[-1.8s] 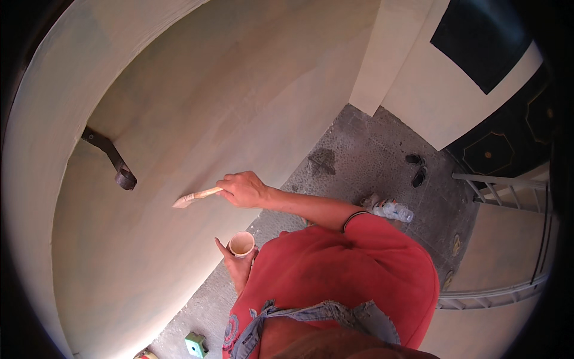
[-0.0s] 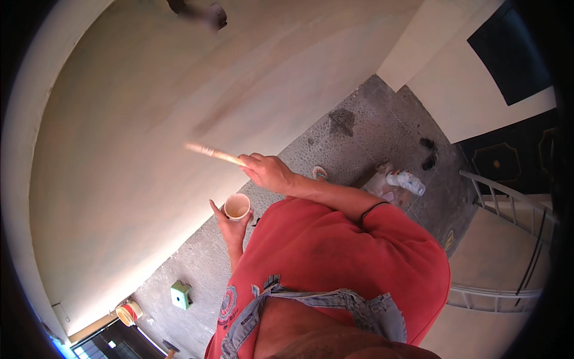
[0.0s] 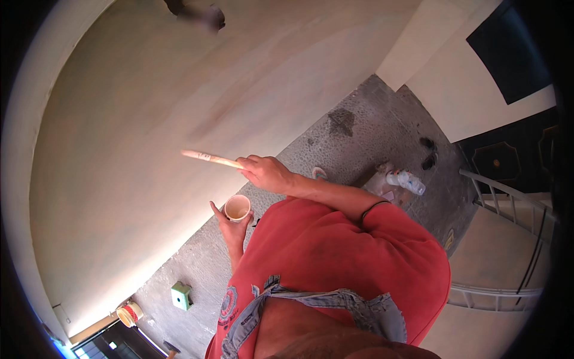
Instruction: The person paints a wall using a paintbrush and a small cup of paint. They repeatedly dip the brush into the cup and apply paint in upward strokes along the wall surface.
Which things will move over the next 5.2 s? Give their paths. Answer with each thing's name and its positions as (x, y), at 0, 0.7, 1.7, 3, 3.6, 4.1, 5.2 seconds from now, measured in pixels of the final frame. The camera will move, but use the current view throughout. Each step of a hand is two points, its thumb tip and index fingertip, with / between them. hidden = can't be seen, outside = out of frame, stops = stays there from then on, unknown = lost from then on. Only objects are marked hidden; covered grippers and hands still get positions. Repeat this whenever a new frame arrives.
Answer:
wooden paintbrush with orange-tipped handle: (212, 158) (331, 35) (241, 102) (209, 90) (150, 141) (288, 27) (192, 101)
small plastic paint cup: (237, 207) (246, 195) (254, 184) (246, 196) (238, 215) (240, 204) (237, 208)
left hand: (252, 213)/(210, 203) (261, 200)/(218, 190) (268, 190)/(224, 180) (260, 200)/(219, 190) (251, 217)/(212, 215) (254, 206)/(212, 203) (251, 211)/(210, 202)
right hand: (241, 170)/(239, 160) (349, 45)/(348, 40) (266, 129)/(265, 110) (228, 129)/(229, 105) (179, 143)/(173, 133) (315, 33)/(316, 28) (216, 134)/(214, 112)

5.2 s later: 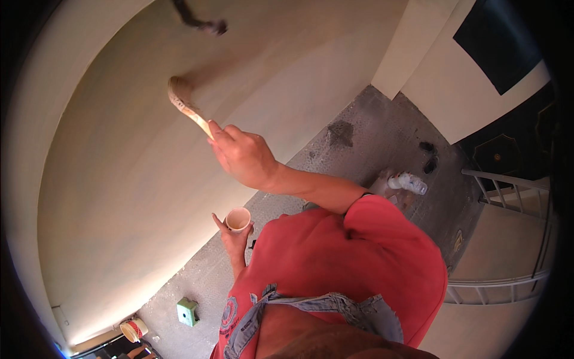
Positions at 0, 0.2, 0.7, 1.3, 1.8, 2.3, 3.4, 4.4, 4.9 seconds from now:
wooden paintbrush with orange-tipped handle: (190, 112) (161, 138) (353, 44) outside (245, 96) (155, 213) (319, 59) (202, 148) (319, 39)
small plastic paint cup: (238, 220) (226, 229) (224, 244) (234, 235) (231, 241) (222, 254) (222, 248) (222, 248) (230, 230)
left hand: (251, 223)/(211, 215) (240, 234)/(202, 224) (237, 247)/(200, 239) (250, 235)/(210, 238) (247, 243)/(207, 242) (236, 255)/(198, 255) (234, 250)/(196, 245) (234, 252)/(197, 245) (243, 233)/(203, 226)
right hand: (213, 143)/(211, 122) (190, 163)/(185, 146) (359, 62)/(361, 65) (357, 9)/(361, 9) (252, 119)/(254, 101) (181, 230)/(165, 214) (335, 73)/(339, 65) (228, 156)/(224, 144) (337, 47)/(336, 42)

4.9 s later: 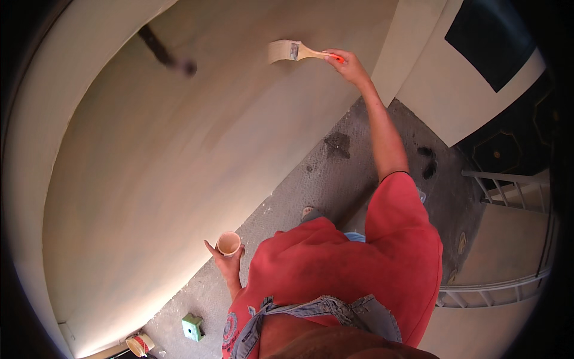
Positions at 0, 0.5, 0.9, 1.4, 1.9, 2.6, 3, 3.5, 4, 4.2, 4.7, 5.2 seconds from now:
wooden paintbrush with orange-tipped handle: (305, 52) (346, 25) (362, 21) (277, 85) (251, 118) (325, 23) (373, 8) (336, 13) (238, 88) (207, 120) (135, 230) (138, 193)
small plastic paint cup: (229, 244) (244, 216) (242, 216) (237, 225) (225, 237) (234, 221) (243, 216) (247, 218) (236, 232) (230, 245) (221, 262) (221, 264)
left hand: (242, 247)/(202, 241) (257, 220)/(216, 213) (257, 219)/(216, 213) (250, 230)/(211, 220) (238, 242)/(202, 230) (248, 225)/(210, 217) (258, 219)/(217, 212) (260, 222)/(221, 214) (250, 236)/(212, 227) (244, 248)/(206, 240) (234, 265)/(199, 260) (234, 266)/(199, 263)
right hand: (323, 58)/(322, 53) (363, 31)/(363, 28) (366, 34)/(368, 29) (278, 111)/(285, 96) (272, 130)/(273, 120) (341, 28)/(343, 25) (383, 15)/(387, 15) (336, 25)/(340, 23) (241, 114)/(250, 97) (214, 147)/(219, 128) (157, 243)/(150, 231) (156, 191)/(156, 183)

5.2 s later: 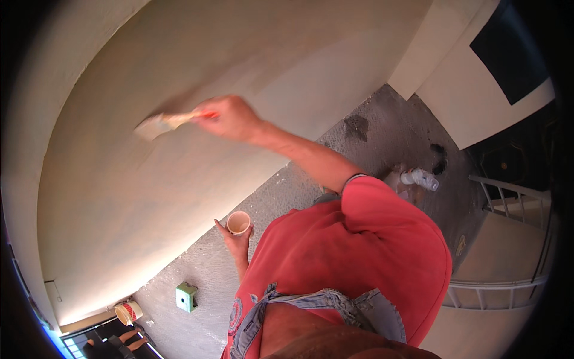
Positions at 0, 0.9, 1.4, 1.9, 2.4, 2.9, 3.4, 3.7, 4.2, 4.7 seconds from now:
wooden paintbrush with orange-tipped handle: (175, 121) outside outside outside (357, 2) (261, 46) (169, 132) (178, 126) (294, 41) (370, 35)
small plastic paint cup: (238, 223) (272, 167) (283, 158) (288, 160) (280, 166) (240, 198) (225, 214) (222, 219) (222, 208) (225, 207)
left hand: (251, 226)/(214, 221) (285, 170)/(246, 160) (296, 164)/(257, 151) (301, 166)/(261, 152) (295, 171)/(254, 159) (252, 205)/(216, 188) (238, 219)/(204, 205) (233, 223)/(199, 214) (236, 213)/(200, 203) (238, 213)/(203, 199)
right hand: (197, 121)/(198, 114) (381, 5)/(382, 4) outside outside (357, 14)/(363, 9) (261, 73)/(272, 58) (189, 162)/(188, 141) (206, 148)/(203, 130) (322, 45)/(323, 40) (379, 50)/(384, 48)

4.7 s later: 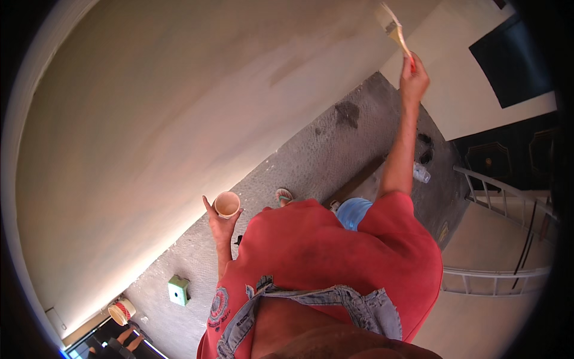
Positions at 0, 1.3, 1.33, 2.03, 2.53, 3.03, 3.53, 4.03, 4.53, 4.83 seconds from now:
wooden paintbrush with orange-tipped handle: (397, 36) (140, 209) (145, 200) (358, 47) (278, 79) (150, 199) (314, 56) (172, 158) (144, 171) (251, 75)
small plastic paint cup: (226, 205) (195, 241) (195, 241) (207, 224) (215, 212) (205, 225) (195, 237) stops
left hand: (241, 210)/(201, 197) (207, 247)/(173, 231) (207, 247)/(173, 232) (219, 230)/(183, 216) (228, 221)/(192, 202) (218, 232)/(183, 215) (209, 242)/(175, 231) stops
right hand: (405, 53)/(408, 51) (171, 218)/(166, 209) (174, 209)/(170, 201) (367, 66)/(372, 63) (279, 110)/(287, 99) (179, 208)/(175, 199) (327, 79)/(331, 74) (190, 185)/(191, 173) (171, 174)/(167, 165) (278, 88)/(281, 79)

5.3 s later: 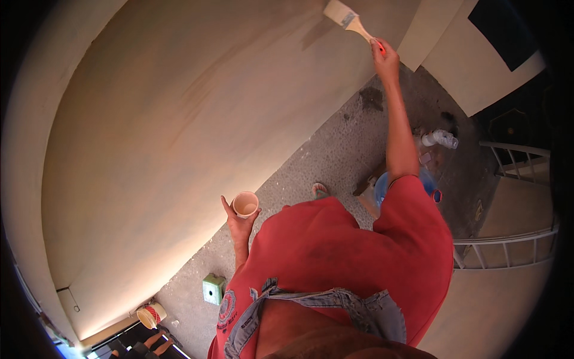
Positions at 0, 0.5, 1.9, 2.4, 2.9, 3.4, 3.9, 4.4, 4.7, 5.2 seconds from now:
wooden paintbrush with orange-tipped handle: (356, 26) (304, 37) (332, 9) (238, 106) (327, 30) (205, 158) (300, 59) (208, 139) (179, 195) (190, 151)
small plastic paint cup: (245, 205) (246, 206) (247, 205) (245, 201) (246, 203) (239, 211) (228, 227) (227, 231) (225, 230) (227, 237)
left hand: (260, 210)/(220, 197) (260, 210)/(222, 198) (261, 211)/(224, 198) (257, 209)/(222, 190) (259, 209)/(222, 193) (252, 217)/(217, 201) (241, 232)/(206, 222) (239, 236)/(206, 223) (238, 235)/(204, 223) (239, 241)/(205, 233)
right hand: (370, 41)/(372, 40) (296, 58)/(304, 52) (327, 23)/(331, 20) (252, 141)/(255, 119) (325, 49)/(332, 40) (226, 186)/(221, 166) (298, 86)/(306, 72) (215, 170)/(218, 150) (199, 217)/(192, 202) (213, 154)/(210, 144)

